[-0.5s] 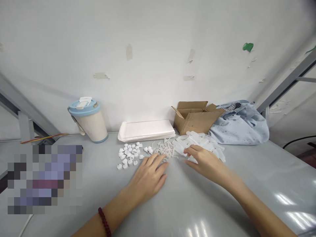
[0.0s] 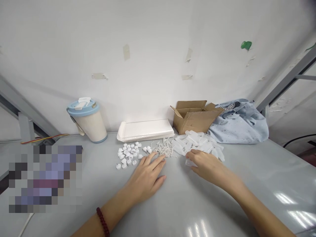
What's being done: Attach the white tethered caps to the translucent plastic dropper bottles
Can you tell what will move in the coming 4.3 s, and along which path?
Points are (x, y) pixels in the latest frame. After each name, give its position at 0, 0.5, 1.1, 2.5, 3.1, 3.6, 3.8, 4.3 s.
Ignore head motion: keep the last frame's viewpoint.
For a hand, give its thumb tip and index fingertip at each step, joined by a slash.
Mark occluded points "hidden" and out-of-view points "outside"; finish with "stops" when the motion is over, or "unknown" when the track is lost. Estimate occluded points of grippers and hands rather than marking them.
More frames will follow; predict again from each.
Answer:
translucent dropper bottle: (191, 163) (177, 157) (166, 162) (168, 174) (168, 174) (169, 172) (168, 171) (169, 181)
white tethered cap: hidden (151, 155) (147, 155) (164, 167) (164, 165) (167, 165) (166, 164) (168, 167)
left hand: (163, 175)/(167, 163) (149, 158)/(153, 150) (148, 157)/(148, 155) (160, 174)/(167, 171) (161, 175)/(167, 171) (162, 180)/(172, 173) (165, 181)/(171, 169) (170, 186)/(175, 168)
right hand: (196, 164)/(191, 164) (178, 159)/(174, 155) (173, 167)/(173, 168) (169, 180)/(163, 164) (168, 181)/(163, 168) (167, 177)/(164, 166) (167, 173)/(165, 166) (169, 171)/(159, 168)

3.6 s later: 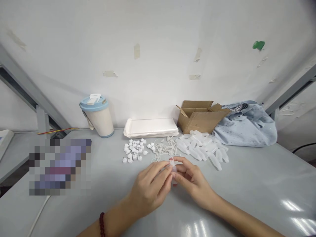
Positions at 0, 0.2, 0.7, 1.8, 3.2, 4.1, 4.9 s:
translucent dropper bottle: (173, 168) (173, 167) (175, 178) (120, 187) (121, 182) stops
translucent dropper bottle: (183, 148) (183, 148) (183, 148) (183, 148) (183, 148) (182, 150) (168, 175)
white tethered cap: (172, 161) (172, 160) (172, 161) (126, 170) hidden (127, 166) (127, 166)
left hand: (167, 175)/(176, 169) (169, 176)/(176, 165) (174, 181)/(180, 165) (118, 194)/(128, 175) (159, 159)/(157, 164) (155, 169)/(161, 172) (160, 174)/(166, 176)
right hand: (172, 172)/(168, 162) (172, 169)/(169, 162) (174, 167)/(164, 163) (165, 176)/(161, 181) (190, 149)/(183, 147) (183, 153)/(180, 149) (168, 182)/(163, 175)

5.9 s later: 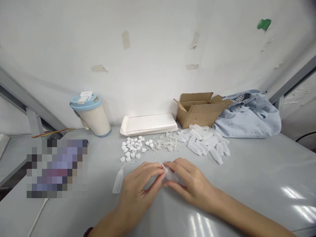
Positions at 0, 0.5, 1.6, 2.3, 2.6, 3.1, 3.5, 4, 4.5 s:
translucent dropper bottle: (170, 174) (169, 174) (168, 175) (162, 182) (132, 178) (126, 180) (125, 182) stops
white tethered cap: (163, 166) (159, 163) (162, 163) (162, 168) (135, 163) (130, 165) stops
left hand: (160, 173)/(166, 175) (163, 174)/(164, 176) (162, 170)/(167, 175) (156, 186)/(166, 172) (128, 184)/(138, 168) (122, 188)/(133, 171) (120, 190)/(132, 171) (122, 188)/(131, 169) (150, 154)/(153, 157)
right hand: (167, 182)/(163, 167) (168, 179)/(166, 169) (166, 185)/(161, 165) (162, 184)/(156, 174) (160, 194)/(152, 180) (160, 193)/(153, 184) (160, 193)/(153, 184) (160, 192)/(153, 183) (178, 153)/(173, 153)

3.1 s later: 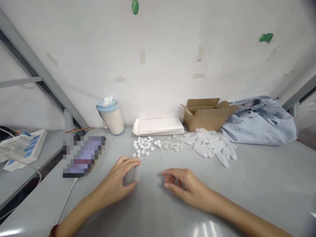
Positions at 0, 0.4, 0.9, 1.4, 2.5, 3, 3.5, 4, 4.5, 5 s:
translucent dropper bottle: (187, 140) (187, 140) (187, 140) (187, 140) (187, 144) (188, 145) (178, 168) (171, 170) (172, 172) (174, 169)
white tethered cap: hidden hidden hidden hidden hidden (165, 158) (165, 156) (165, 165) (168, 163) (170, 156)
left hand: (133, 179)/(143, 165) (131, 180)/(142, 165) (133, 179)/(141, 163) (158, 152)/(161, 155) (159, 166)/(161, 145) (157, 161)/(160, 157) (158, 163)/(165, 161) (163, 168)/(168, 167) (162, 172)/(171, 171) (162, 177)/(171, 173)
right hand: (166, 185)/(160, 177) (166, 185)/(160, 177) (166, 184)/(161, 177) (184, 153)/(179, 152) (189, 149)/(184, 144) (190, 148)/(185, 145) (176, 166)/(176, 169) (169, 175)/(171, 174) (171, 176)/(176, 180) (172, 174)/(168, 161)

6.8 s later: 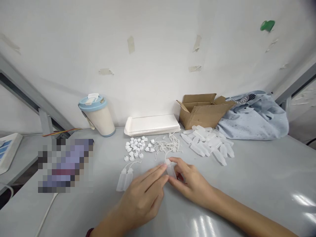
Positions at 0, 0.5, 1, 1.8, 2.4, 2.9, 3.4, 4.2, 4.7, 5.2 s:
translucent dropper bottle: (170, 169) (170, 176) (137, 181) stops
translucent dropper bottle: hidden hidden hidden hidden hidden hidden (194, 145) (185, 153) (172, 158) (171, 160)
white tethered cap: (167, 157) (167, 160) (139, 163) (138, 164) hidden hidden hidden hidden hidden hidden
white tethered cap: hidden hidden hidden hidden hidden hidden (163, 148) (158, 158) (154, 153) (157, 155)
left hand: (157, 183)/(169, 177) (167, 183)/(171, 167) (134, 182)/(139, 166) (131, 187)/(138, 174) (142, 181)/(148, 166) (160, 154)/(162, 154) (162, 154)/(165, 145) (151, 161)/(155, 154) (141, 156)/(152, 151) (144, 160)/(156, 153)
right hand: (170, 177)/(166, 161) (164, 180)/(164, 166) (162, 183)/(162, 170) (162, 184)/(160, 171) (163, 183)/(160, 170) (186, 148)/(181, 144) (199, 147)/(194, 146) (184, 152)/(182, 145) (176, 161)/(178, 158) (177, 162)/(179, 160)

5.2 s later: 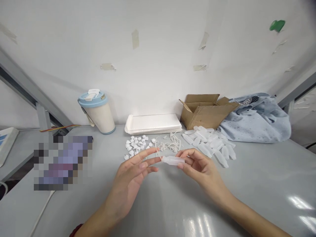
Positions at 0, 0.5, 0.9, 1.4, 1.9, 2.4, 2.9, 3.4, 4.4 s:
translucent dropper bottle: (173, 161) (169, 164) (169, 172) (170, 176) (170, 177) (170, 178) (166, 180) (146, 182) (143, 183)
white tethered cap: (159, 155) (158, 159) (161, 164) (168, 159) (164, 161) (168, 166) (163, 168) (149, 166) (147, 165)
left hand: (146, 160)/(158, 153) (159, 164)/(160, 156) (163, 170)/(161, 162) (167, 174)/(166, 166) (169, 173)/(169, 175) (166, 184)/(174, 170) (163, 188)/(172, 175) (137, 188)/(153, 176) (133, 188)/(149, 178)
right hand: (179, 163)/(182, 161) (175, 171)/(179, 171) (171, 180)/(174, 174) (168, 186)/(167, 167) (169, 188)/(164, 168) (169, 177)/(165, 167) (165, 181)/(163, 173) (167, 178)/(165, 171) (167, 178)/(165, 174)

